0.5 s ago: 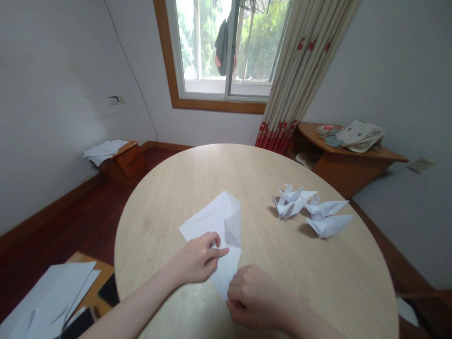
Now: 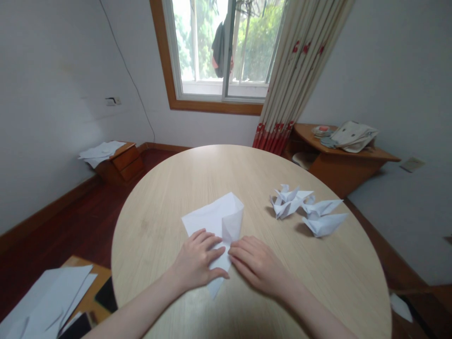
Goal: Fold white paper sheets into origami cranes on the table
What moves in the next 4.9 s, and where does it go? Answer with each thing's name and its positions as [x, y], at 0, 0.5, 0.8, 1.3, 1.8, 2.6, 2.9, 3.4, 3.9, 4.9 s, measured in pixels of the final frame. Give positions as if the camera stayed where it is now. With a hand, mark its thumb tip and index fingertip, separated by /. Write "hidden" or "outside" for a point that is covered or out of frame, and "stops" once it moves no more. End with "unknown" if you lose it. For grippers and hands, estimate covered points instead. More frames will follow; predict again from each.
white paper sheet: [215, 234] [216, 234] [217, 232] [217, 230] [218, 232] [212, 239] [210, 248] [208, 250] [208, 250] [212, 268]
left hand: [231, 277]/[227, 252] [225, 270]/[226, 245] [221, 269]/[230, 241] [206, 285]/[236, 253] [221, 274]/[233, 259] [219, 257]/[208, 273] [221, 261]/[222, 255] [230, 258]/[234, 258] [241, 240]/[230, 250] [233, 266]/[237, 260]
right hand: [233, 258]/[229, 259] [241, 246]/[227, 231] [255, 241]/[237, 236] [262, 244]/[241, 238] [253, 251]/[235, 248] [248, 246]/[249, 252] [246, 245]/[246, 248] [241, 243]/[241, 249] [239, 246]/[240, 248] [242, 249]/[241, 251]

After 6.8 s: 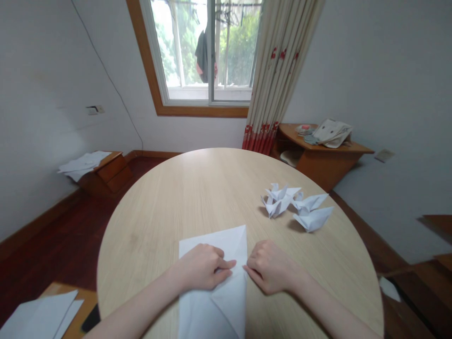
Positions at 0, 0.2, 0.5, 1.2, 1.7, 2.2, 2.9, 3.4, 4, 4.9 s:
white paper sheet: [214, 282] [214, 282] [214, 282] [214, 283] [213, 282] [213, 282] [212, 280] [210, 278] [209, 266] [206, 257]
left hand: [230, 272]/[233, 270] [230, 272]/[233, 271] [230, 271]/[232, 271] [230, 271]/[232, 272] [232, 270]/[227, 276] [235, 269]/[224, 279] [237, 263]/[218, 278] [236, 264]/[240, 257] [228, 248]/[233, 242] [232, 262]/[229, 236]
right hand: [246, 268]/[256, 275] [247, 266]/[257, 275] [247, 254]/[257, 266] [246, 235]/[255, 247] [248, 227]/[254, 238] [247, 224]/[252, 235] [238, 245]/[242, 243] [238, 243]/[242, 242] [242, 231]/[244, 238] [245, 238]/[241, 242]

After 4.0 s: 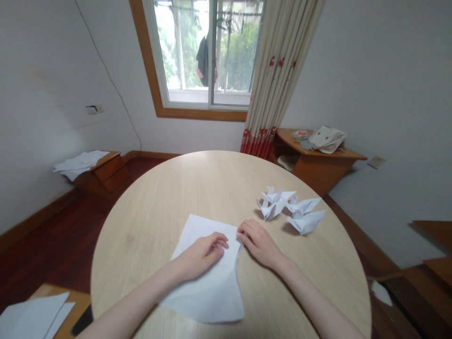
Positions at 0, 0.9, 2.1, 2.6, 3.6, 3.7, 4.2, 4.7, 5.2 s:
white paper sheet: [205, 266] [202, 258] [207, 233] [212, 225] [222, 234] [222, 234] [225, 232] stops
left hand: [224, 249]/[229, 243] [227, 263]/[224, 238] [212, 243]/[217, 226] [200, 231]/[211, 224] [199, 230]/[213, 222] [200, 230]/[212, 222] [204, 234]/[210, 234] [207, 269]/[205, 243] [211, 254]/[208, 251]
right hand: [238, 233]/[239, 240] [241, 239]/[236, 243] [236, 247]/[223, 239] [234, 250]/[221, 245] [234, 269]/[217, 270] [234, 270]/[217, 270] [232, 277]/[213, 260] [229, 277]/[214, 249] [232, 267]/[220, 249]

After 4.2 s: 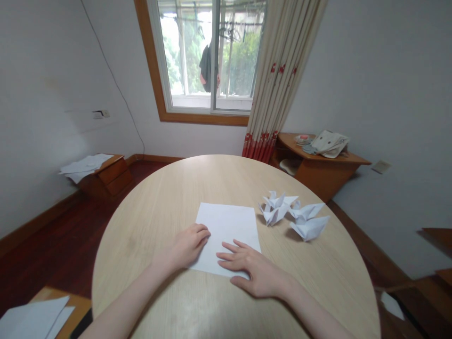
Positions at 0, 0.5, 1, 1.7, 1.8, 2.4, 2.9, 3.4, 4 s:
white paper sheet: [227, 237] [228, 236] [230, 236] [230, 233] [230, 234] [229, 235] [226, 242] [220, 249] [219, 251]
left hand: [205, 238]/[212, 239] [208, 275]/[207, 248] [212, 259]/[209, 256] [208, 247]/[207, 250] [209, 248]/[207, 249] [209, 255]/[205, 257] [208, 273]/[210, 275] [206, 287]/[210, 291] [208, 294]/[211, 296]
right hand: [234, 284]/[214, 266] [231, 284]/[215, 255] [234, 274]/[221, 254] [238, 280]/[229, 252] [235, 271]/[228, 254] [240, 248]/[243, 256] [244, 243]/[248, 246] [243, 244]/[248, 236] [231, 262]/[234, 260]

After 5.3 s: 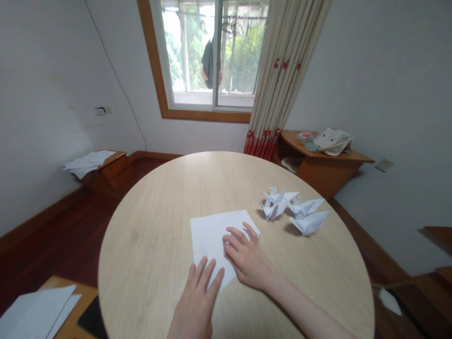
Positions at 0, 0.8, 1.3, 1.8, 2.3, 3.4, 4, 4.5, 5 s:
white paper sheet: [218, 245] [212, 251] [210, 252] [208, 250] [209, 243] stops
left hand: [195, 303]/[224, 271] [217, 292]/[224, 271] [214, 288]/[222, 266] [211, 285]/[220, 264] [214, 275]/[221, 255] [212, 260]/[223, 252] stops
right hand: [229, 254]/[225, 255] [227, 251]/[214, 240] [236, 248]/[237, 243] [234, 256]/[241, 260] [233, 248]/[240, 253] [233, 260]/[237, 266] [234, 279]/[238, 288] [236, 296]/[237, 305] [234, 297]/[241, 305]

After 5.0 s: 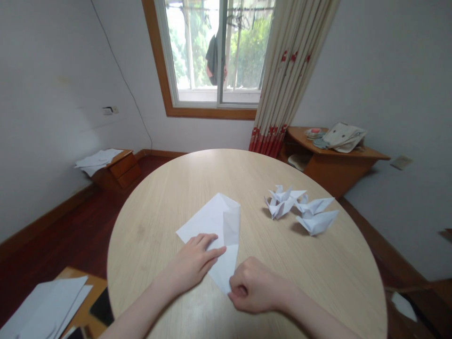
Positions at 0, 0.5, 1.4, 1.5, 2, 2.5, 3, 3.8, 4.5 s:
white paper sheet: [215, 237] [218, 235] [217, 234] [217, 234] [218, 231] [217, 229] [216, 229] [210, 253] [209, 252]
left hand: [214, 257]/[226, 250] [221, 270]/[225, 251] [220, 276]/[224, 253] [220, 276]/[222, 254] [226, 299]/[224, 253] [219, 280]/[231, 254] [219, 261]/[219, 266] [226, 258]/[228, 252] [224, 258]/[236, 253]
right hand: [238, 294]/[245, 302] [232, 254]/[238, 264] [240, 241]/[224, 229] [240, 241]/[226, 228] [250, 240]/[241, 241] [247, 248]/[235, 245] [243, 241]/[242, 249] stops

